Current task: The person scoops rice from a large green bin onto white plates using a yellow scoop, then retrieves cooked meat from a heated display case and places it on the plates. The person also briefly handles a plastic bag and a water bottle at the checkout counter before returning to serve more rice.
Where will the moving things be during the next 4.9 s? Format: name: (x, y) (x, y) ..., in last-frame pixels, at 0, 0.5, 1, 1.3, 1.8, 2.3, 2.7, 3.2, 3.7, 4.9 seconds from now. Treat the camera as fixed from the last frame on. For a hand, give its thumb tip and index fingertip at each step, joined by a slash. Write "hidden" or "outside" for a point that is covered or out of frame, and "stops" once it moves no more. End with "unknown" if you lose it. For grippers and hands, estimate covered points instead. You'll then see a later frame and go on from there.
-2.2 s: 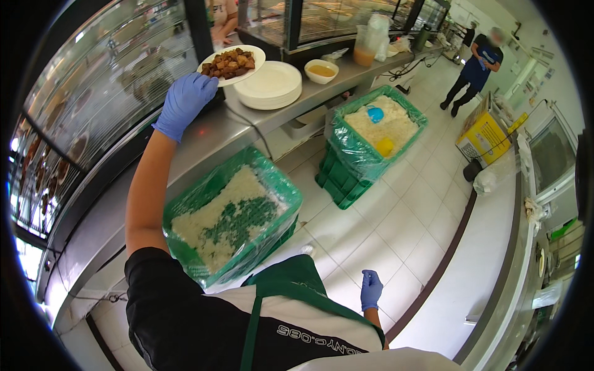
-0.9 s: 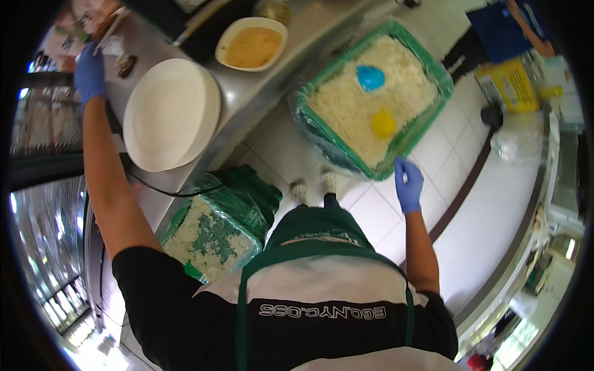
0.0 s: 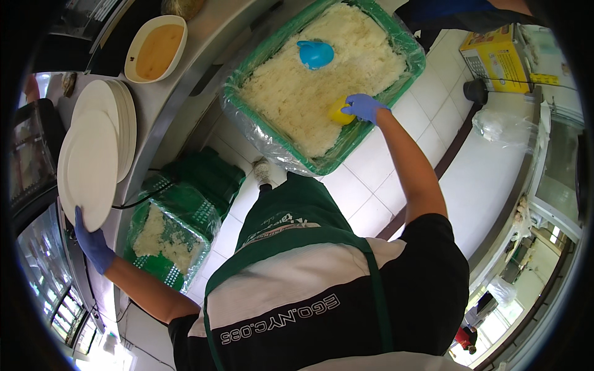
large white plate: (88, 170) (121, 177) (138, 182) (156, 180) (203, 172) (246, 149) (270, 140) (259, 142) (252, 157) hidden
yellow rice scoop: (340, 112) (358, 39) (347, 67) (336, 84) (334, 93) (332, 103) (287, 111) (269, 114) (330, 74) (332, 128)
left hand: (79, 208)/(79, 202) (105, 237)/(106, 225) (112, 240)/(109, 231) (122, 234)/(118, 225) (169, 200)/(164, 191) (213, 157)/(212, 147) (247, 140)/(246, 130) (241, 141)/(238, 130) (236, 142)/(236, 129) (40, 137)/(42, 123)
right hand: (344, 109)/(348, 104) (364, 51)/(364, 47) (346, 81)/(346, 79) (335, 92)/(337, 91) (321, 113)/(325, 112) (343, 100)/(344, 101) (298, 125)/(298, 110) (284, 120)/(280, 103) (338, 102)/(343, 105) (343, 133)/(348, 127)

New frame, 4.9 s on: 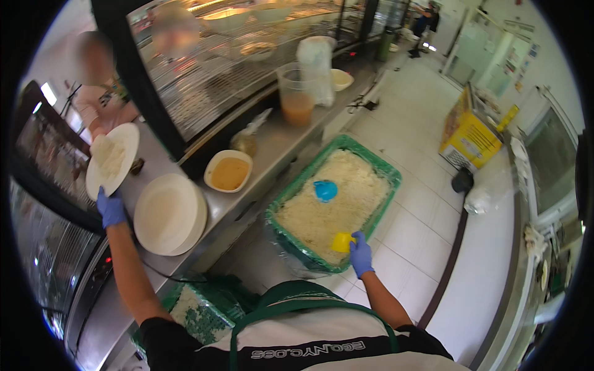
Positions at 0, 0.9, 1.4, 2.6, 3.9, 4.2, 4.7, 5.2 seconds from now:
large white plate: (112, 161) (71, 149) (71, 149) hidden hidden hidden hidden hidden
large white plate: (166, 214) (166, 214) (167, 212) (271, 264) (250, 275) (254, 272) (266, 262) (292, 245)
yellow rice scoop: (343, 242) (345, 247) (350, 233) (341, 233) (332, 234) (329, 240) (331, 239) (332, 220)
left hand: (102, 184)/(106, 176) (141, 195)/(127, 196) (156, 237)/(145, 243) (242, 276)/(244, 272) (219, 291)/(222, 289) (220, 287)/(223, 285) (232, 274)/(233, 272) (264, 247)/(266, 245)
right hand: (351, 244)/(354, 240) (352, 252)/(350, 246) (359, 238)/(352, 231) (339, 244)/(344, 241) (335, 240)/(337, 237) (331, 244)/(332, 244) (333, 240)/(338, 242) (341, 223)/(338, 221)

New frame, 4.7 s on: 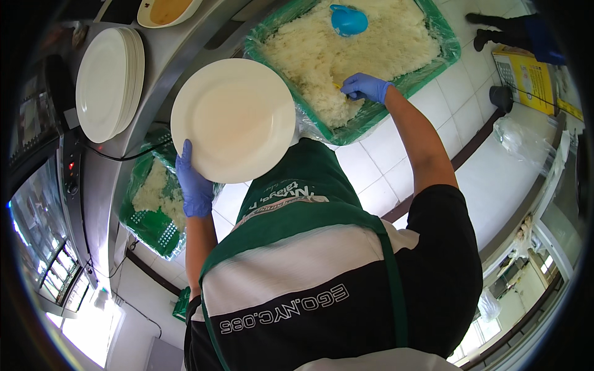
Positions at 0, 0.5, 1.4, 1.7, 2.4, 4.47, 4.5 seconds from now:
large white plate: (233, 121) (279, 88) (302, 75) (264, 66) (54, 70) hidden hidden
yellow rice scoop: (339, 86) (347, 67) (303, 63) (405, 38) (334, 77) stops
left hand: (188, 141)/(194, 132) (237, 93)/(242, 88) (264, 88)/(269, 78) (209, 98)/(216, 80) (48, 112)/(51, 96) (91, 196)/(96, 192) (84, 201)/(88, 198)
right hand: (341, 89)/(348, 93) (359, 75)/(356, 70) (315, 80)/(323, 76) (395, 67)/(396, 69) (339, 63)/(339, 59) (209, 131)/(211, 128) (208, 132)/(210, 129)

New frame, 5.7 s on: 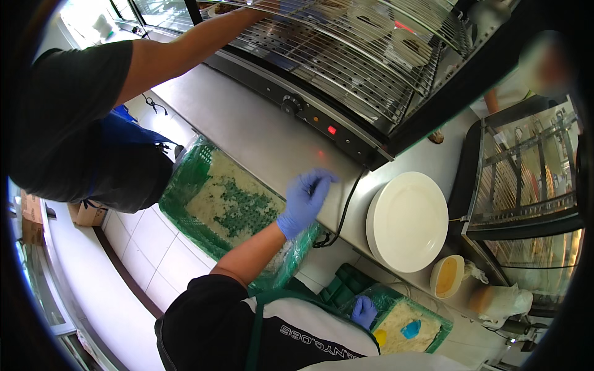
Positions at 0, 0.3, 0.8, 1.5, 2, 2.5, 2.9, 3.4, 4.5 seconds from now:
large white plate: (410, 221) (410, 221) (410, 221) (410, 221) (410, 221) (410, 221) (410, 221) (389, 226) (391, 258)
left hand: (326, 179)/(333, 178) (284, 114)/(287, 109) (249, 51)/(246, 39) (251, 71)/(249, 60) (318, 228)/(321, 217) (361, 239)/(355, 221) (384, 222)/(364, 202) (357, 216)/(360, 199) (354, 268)/(358, 252)
right hand: (358, 300)/(358, 299) (362, 306)/(360, 305) (361, 305)/(360, 305) (360, 299)/(359, 299) (362, 294)/(363, 289) (381, 327)/(382, 324) (379, 335)/(379, 333) (379, 341)/(379, 340) (371, 343)/(378, 341)

